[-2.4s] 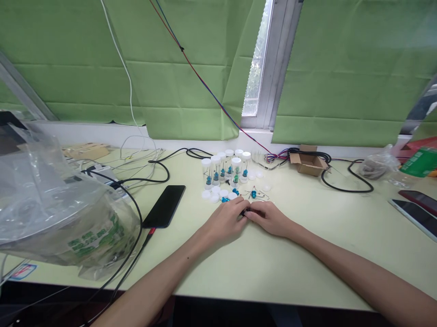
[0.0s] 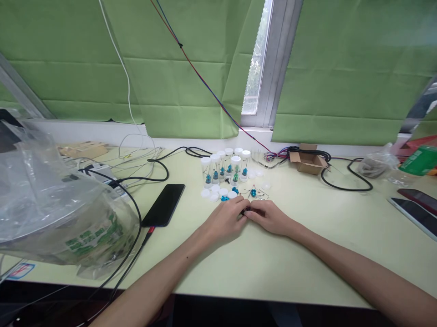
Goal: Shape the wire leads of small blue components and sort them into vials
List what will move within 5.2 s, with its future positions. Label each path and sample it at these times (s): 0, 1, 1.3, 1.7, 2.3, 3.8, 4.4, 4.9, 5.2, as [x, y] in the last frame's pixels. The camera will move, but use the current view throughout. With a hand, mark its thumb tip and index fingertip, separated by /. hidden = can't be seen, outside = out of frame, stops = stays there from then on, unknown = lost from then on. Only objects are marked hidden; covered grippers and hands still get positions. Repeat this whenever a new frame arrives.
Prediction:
right hand: [246, 212]/[249, 219] [247, 212]/[250, 220] [246, 212]/[250, 220] [247, 210]/[255, 220] [247, 213]/[247, 216] [247, 211]/[246, 215] [248, 209]/[255, 221] stops

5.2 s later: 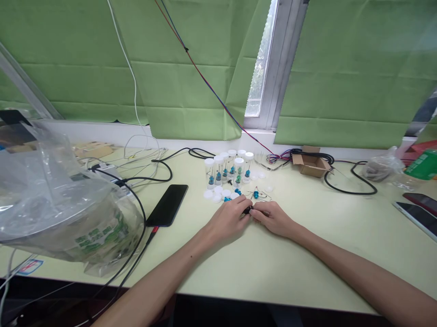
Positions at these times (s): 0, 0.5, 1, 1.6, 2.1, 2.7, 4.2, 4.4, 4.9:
right hand: [251, 210]/[258, 223] [251, 209]/[261, 224] [251, 212]/[253, 220] [251, 209]/[256, 222] [251, 212]/[255, 217] [251, 214]/[250, 209] [251, 209]/[258, 221] [251, 209]/[252, 216] [251, 212]/[252, 215]

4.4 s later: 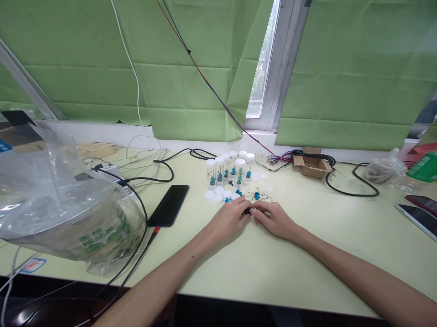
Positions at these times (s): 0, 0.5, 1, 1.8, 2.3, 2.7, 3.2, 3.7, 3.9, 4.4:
black component with wire leads: [247, 211] [247, 212] [247, 211] [248, 209] [247, 212] [249, 208] [255, 200] [261, 192] [264, 190] [275, 191]
left hand: [248, 213]/[253, 214] [248, 213]/[252, 215] [249, 213]/[253, 215] [246, 211]/[251, 214] [247, 213]/[250, 219] [244, 211]/[253, 208] [245, 204]/[257, 199] [243, 199]/[248, 194] [245, 204]/[252, 200] [259, 181]/[259, 176]
right hand: [252, 210]/[253, 217] [252, 213]/[253, 216] [253, 211]/[255, 218] [254, 210]/[252, 208] [253, 210]/[253, 214] [252, 212]/[250, 205] [253, 210]/[250, 212] [261, 197]/[261, 189] [263, 195]/[262, 191] [270, 195]/[275, 191]

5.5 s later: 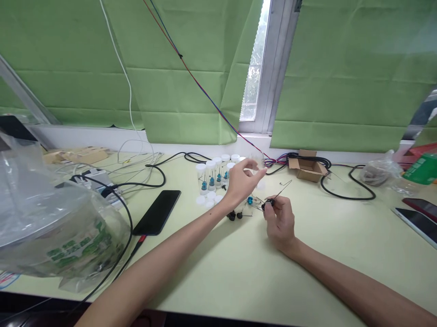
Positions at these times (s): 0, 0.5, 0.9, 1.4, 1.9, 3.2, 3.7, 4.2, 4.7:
black component with wire leads: [268, 203] [263, 203] [257, 205] [253, 205] [247, 201] [241, 202] [248, 195] [247, 197] [246, 200]
clear plastic vial: [257, 163] [250, 206] [245, 212] [244, 213] [244, 211] [235, 207] [233, 206] [233, 206] [237, 207]
left hand: [268, 169]/[260, 170] [249, 207]/[251, 201] [249, 214]/[250, 207] [250, 213]/[251, 207] [244, 207]/[246, 205] [232, 206]/[240, 203] [237, 202]/[239, 196] [237, 202]/[240, 196] [241, 207]/[245, 198]
right hand: [266, 206]/[267, 201] [262, 206]/[262, 200] [257, 208]/[257, 202] [253, 210]/[255, 203] [256, 203]/[254, 200] [257, 199]/[255, 201] [264, 194]/[261, 198] stops

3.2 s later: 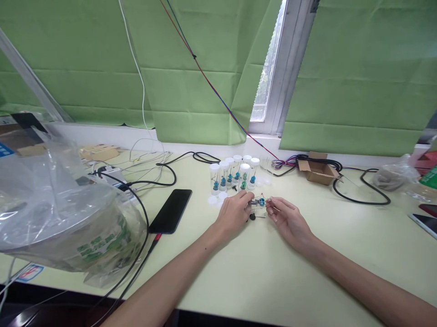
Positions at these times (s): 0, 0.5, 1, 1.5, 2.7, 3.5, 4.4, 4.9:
black component with wire leads: [255, 202] [263, 195] [262, 197] [261, 200] [256, 206] [255, 209] stops
clear plastic vial: [249, 207] [246, 205] [247, 205] [250, 207] [258, 208] stops
left hand: [245, 205]/[253, 203] [250, 202]/[252, 196] [250, 202]/[253, 196] [255, 207]/[257, 198] [265, 211]/[263, 201] stops
right hand: [273, 199]/[270, 201] [280, 195]/[276, 199] [283, 196]/[277, 200] [281, 195]/[276, 199] [272, 198]/[273, 204] [270, 201]/[271, 208] [274, 197]/[274, 204] [272, 200]/[274, 209]

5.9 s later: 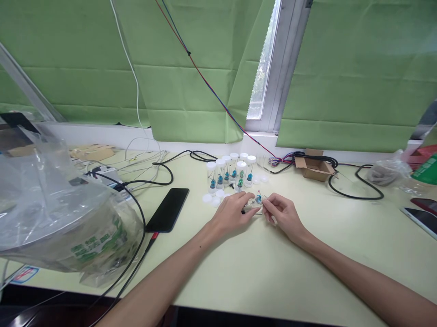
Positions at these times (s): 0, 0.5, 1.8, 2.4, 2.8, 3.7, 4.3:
clear plastic vial: [253, 206] [251, 207] [254, 210] [254, 210] [254, 210] [254, 212] [238, 190]
left hand: [258, 209]/[257, 200] [259, 209]/[257, 202] [258, 214]/[260, 207] [259, 214]/[260, 204] [261, 215]/[261, 208] [260, 217]/[261, 209] [247, 184]/[244, 184]
right hand: [263, 200]/[267, 211] [264, 201]/[259, 209] [262, 209]/[267, 215] [264, 206]/[268, 215] [263, 209]/[268, 216] [261, 211]/[268, 218] [257, 209]/[257, 212]

